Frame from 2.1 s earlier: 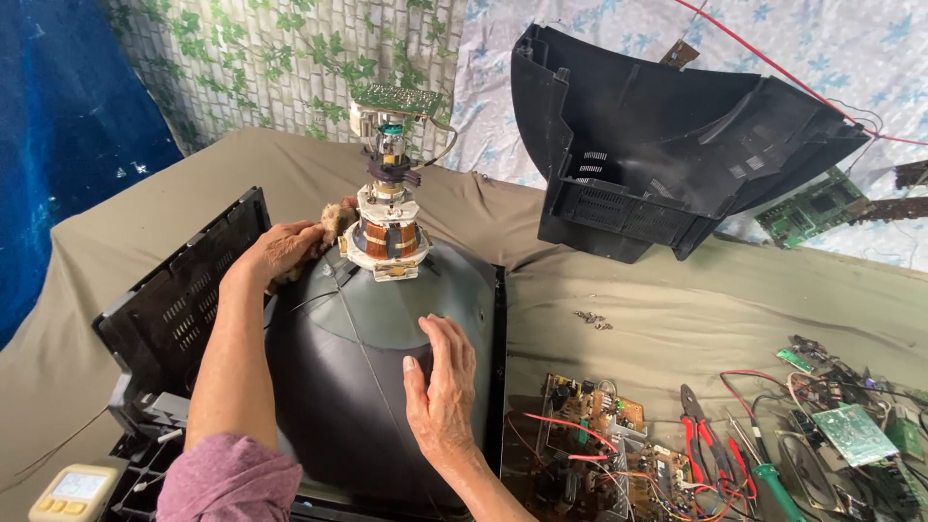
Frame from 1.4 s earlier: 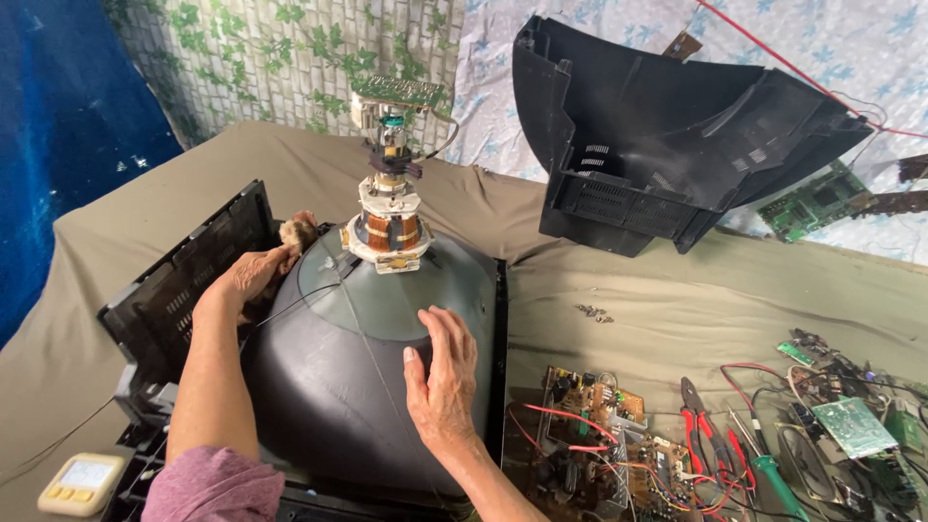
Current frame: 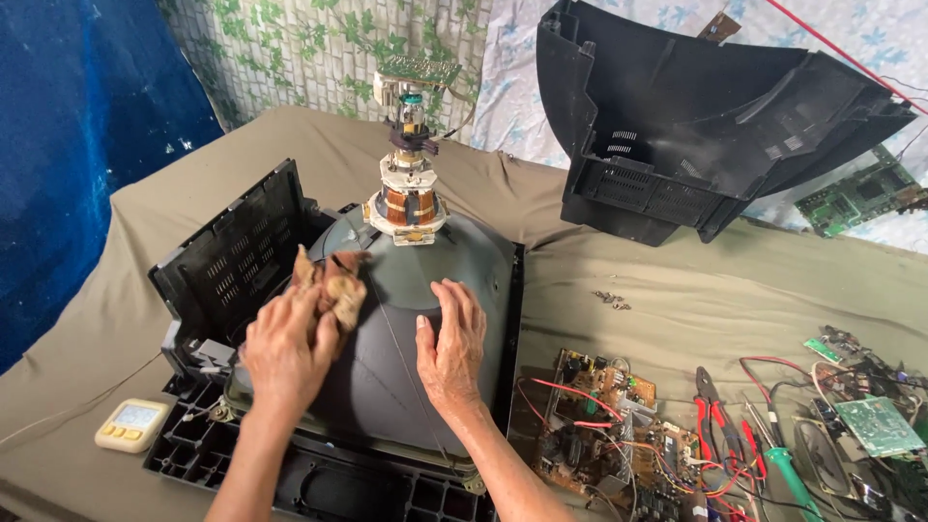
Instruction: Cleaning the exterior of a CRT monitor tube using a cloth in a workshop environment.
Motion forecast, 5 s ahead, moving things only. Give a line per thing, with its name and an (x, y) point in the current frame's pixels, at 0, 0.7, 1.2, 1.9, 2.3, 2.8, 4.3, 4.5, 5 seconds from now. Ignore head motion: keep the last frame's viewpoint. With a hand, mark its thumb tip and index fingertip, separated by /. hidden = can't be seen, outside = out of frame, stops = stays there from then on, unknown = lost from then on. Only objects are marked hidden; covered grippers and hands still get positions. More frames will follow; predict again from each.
brown and tan cleaning cloth: (331, 287) (330, 342) (361, 297) (357, 348) (390, 295) (293, 305) (390, 275) (399, 282) (436, 381)
left hand: (330, 316)/(315, 294) (338, 378)/(319, 351) (362, 330)/(350, 304) (367, 383)/(345, 353) (398, 325)/(381, 294) (300, 331)/(281, 311) (300, 294)/(310, 266) (326, 290)/(324, 266) (342, 291)/(334, 270)
right hand: (424, 316)/(433, 286) (426, 319)/(431, 289) (438, 319)/(433, 290) (446, 319)/(449, 289) (447, 329)/(450, 297) (450, 334)/(451, 298) (367, 318)/(376, 281) (399, 317)/(406, 291) (458, 437)/(454, 386)

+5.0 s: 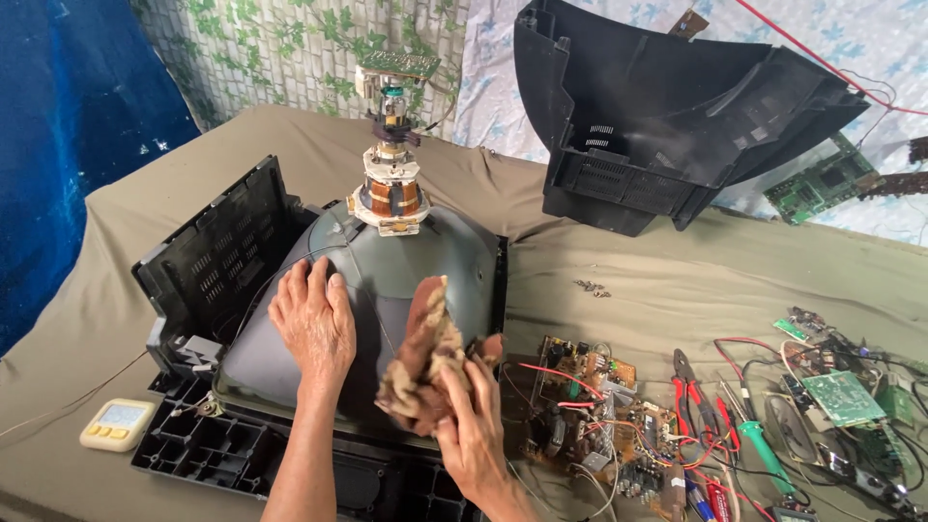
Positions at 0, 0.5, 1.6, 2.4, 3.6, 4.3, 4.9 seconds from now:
brown and tan cleaning cloth: (428, 365) (402, 281) (443, 281) (455, 203) (485, 297) (441, 301) (440, 367)
right hand: (451, 418)/(445, 369) (371, 338)/(395, 295) (457, 307)/(459, 290) (462, 209)/(459, 212) (483, 316)/(494, 315) (446, 329)/(444, 295) (445, 396)/(446, 357)

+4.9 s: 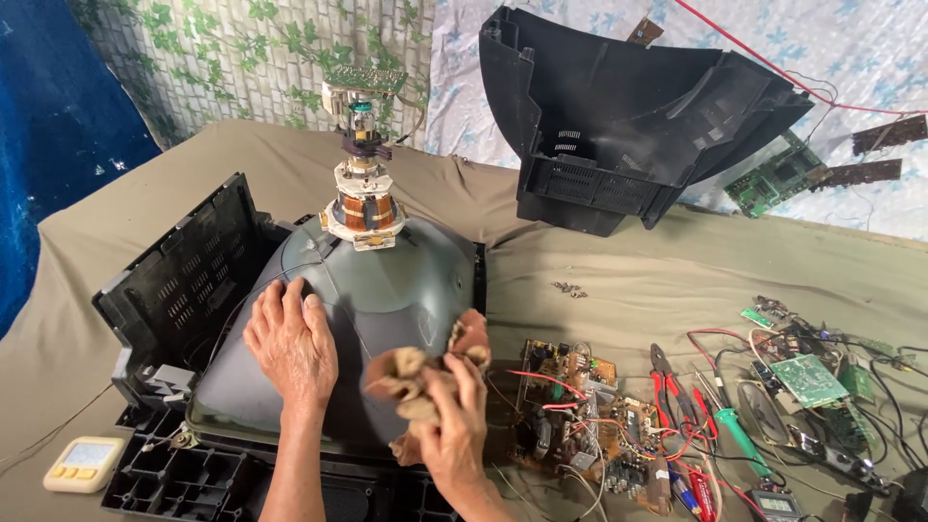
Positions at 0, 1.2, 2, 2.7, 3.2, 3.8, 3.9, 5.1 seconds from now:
brown and tan cleaning cloth: (423, 378) (406, 293) (405, 298) (394, 399) (343, 312) (447, 335) (452, 345) (255, 323)
left hand: (308, 301)/(300, 282) (309, 300)/(302, 283) (303, 302)/(302, 286) (290, 308)/(291, 284) (284, 309)/(291, 286) (282, 309)/(289, 288) (277, 312)/(286, 286) (311, 330)/(260, 318)
right hand: (430, 407)/(429, 368) (417, 307)/(415, 260) (421, 315)/(410, 277) (416, 421)/(405, 374) (361, 330)/(351, 291) (454, 349)/(460, 317) (460, 361)/(464, 342) (402, 350)/(407, 315)

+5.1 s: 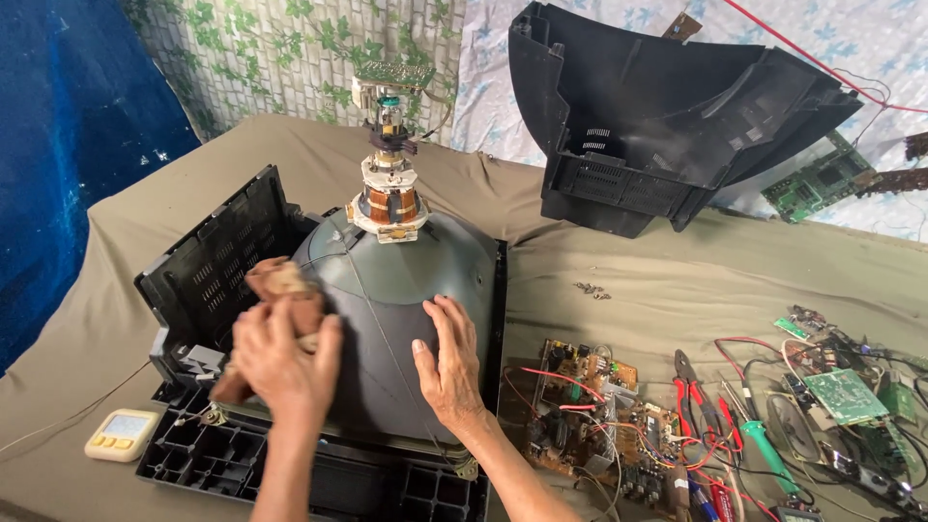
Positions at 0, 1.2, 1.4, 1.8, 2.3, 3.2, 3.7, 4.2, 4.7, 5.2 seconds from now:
brown and tan cleaning cloth: (281, 307) (233, 340) (234, 348) (331, 373) (304, 302) (327, 193) (306, 206) (304, 211) (274, 249) (212, 226)
left hand: (334, 317)/(287, 303) (270, 307)/(259, 323) (273, 336)/(248, 330) (399, 387)/(352, 364) (351, 317)/(343, 291) (326, 186)/(336, 196) (303, 203)/(321, 206) (304, 226)/(318, 216) (270, 246)/(283, 253) (205, 241)/(206, 217)

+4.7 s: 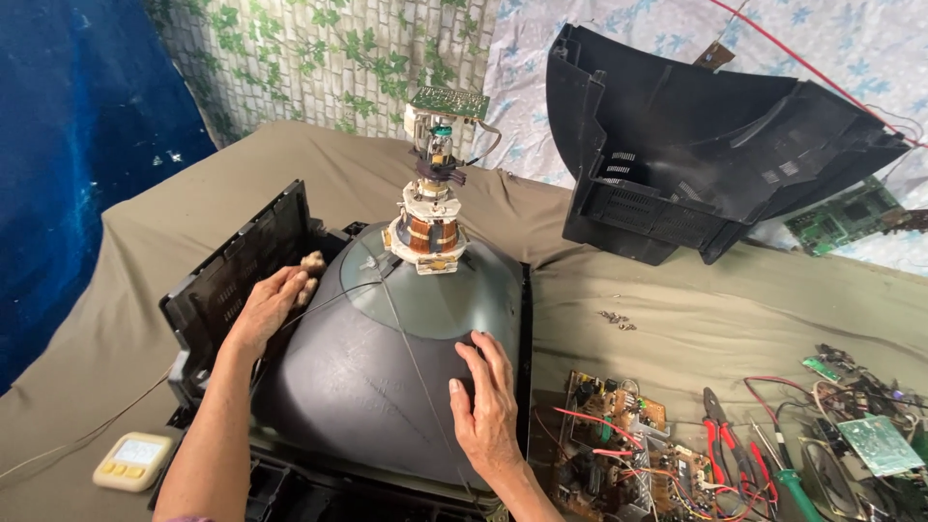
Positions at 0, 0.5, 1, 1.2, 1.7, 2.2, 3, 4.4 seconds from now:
brown and tan cleaning cloth: (307, 276) (259, 262) (288, 339) (308, 294) (294, 320) (305, 323) (311, 300) (386, 350)
left hand: (304, 273)/(315, 280) (250, 280)/(252, 252) (290, 342)/(293, 326) (312, 291)/(318, 284) (287, 306)/(304, 307) (325, 332)/(322, 307) (321, 297)/(319, 290) (433, 377)/(426, 353)
right hand: (459, 379)/(457, 350) (465, 383)/(461, 352) (466, 385)/(465, 353) (466, 383)/(465, 353) (468, 385)/(466, 355) (470, 384)/(467, 356) stops

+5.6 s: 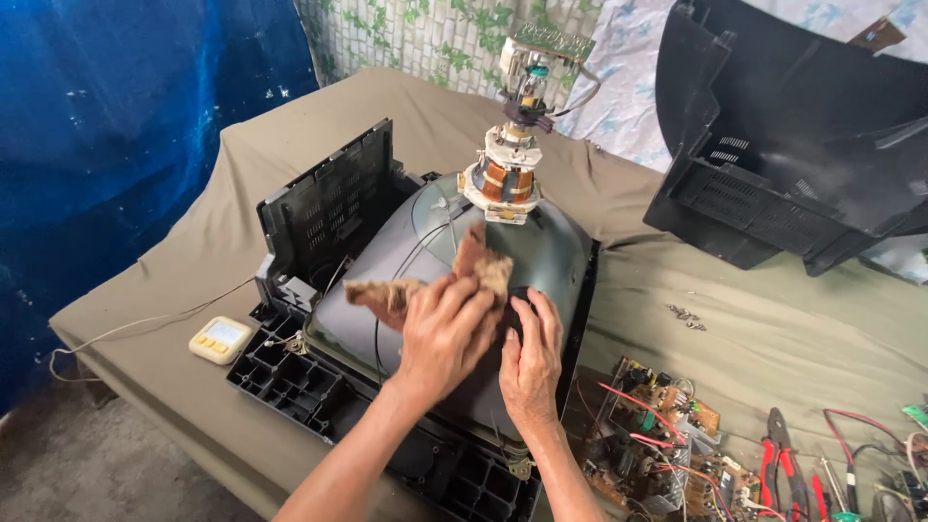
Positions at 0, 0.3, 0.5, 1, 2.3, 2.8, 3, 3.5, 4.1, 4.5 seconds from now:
brown and tan cleaning cloth: (452, 284) (446, 269) (463, 304) (452, 270) (550, 272) (517, 357) (539, 346) (567, 226) (563, 188) (575, 204)
left hand: (495, 311)/(490, 297) (490, 291)/(484, 274) (510, 345)/(499, 324) (479, 289)/(481, 271) (458, 288)/(457, 257) (457, 289)/(458, 259) (458, 289)/(460, 260) (457, 285)/(459, 255) stops
right hand: (517, 333)/(515, 300) (517, 330)/(515, 302) (521, 335)/(521, 303) (533, 332)/(543, 296) (549, 291)/(592, 244) (534, 392)/(538, 334) (550, 374)/(563, 323) (581, 241)/(596, 239) (556, 189)/(560, 199) (576, 206)/(582, 218)

